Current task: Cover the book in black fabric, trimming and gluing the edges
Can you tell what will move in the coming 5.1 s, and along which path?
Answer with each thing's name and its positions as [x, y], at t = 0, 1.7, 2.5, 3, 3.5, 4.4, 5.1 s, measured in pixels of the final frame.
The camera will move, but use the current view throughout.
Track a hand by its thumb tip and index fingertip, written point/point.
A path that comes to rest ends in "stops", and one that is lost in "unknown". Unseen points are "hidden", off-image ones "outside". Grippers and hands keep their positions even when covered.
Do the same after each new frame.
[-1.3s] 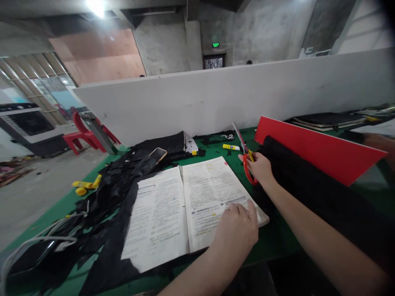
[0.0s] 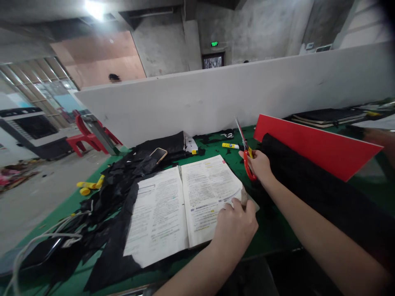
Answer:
book with black fabric cover: [186, 207] [181, 203] [181, 217] [181, 217] [182, 215] [178, 204] [177, 202]
scissors with red and yellow handles: [247, 152] hidden [238, 162] [238, 171] [233, 174] stops
left hand: [247, 214]/[246, 212] [154, 229]/[146, 220] [114, 256]/[114, 254] [133, 258]/[132, 243] [140, 273]/[149, 247] [151, 257]/[155, 233] [163, 247]/[170, 238]

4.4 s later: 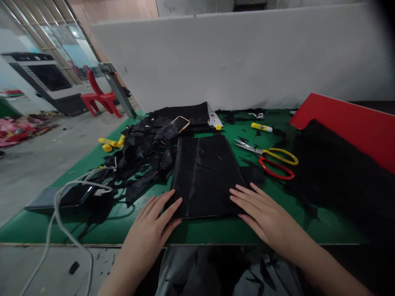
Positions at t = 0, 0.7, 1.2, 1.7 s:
left hand: [178, 220]/[182, 200] [194, 216]/[200, 209] [196, 218]/[204, 200] [197, 218]/[203, 201]
right hand: [242, 214]/[229, 200] [240, 212]/[228, 209] [234, 213]/[225, 208] [231, 217]/[223, 204]

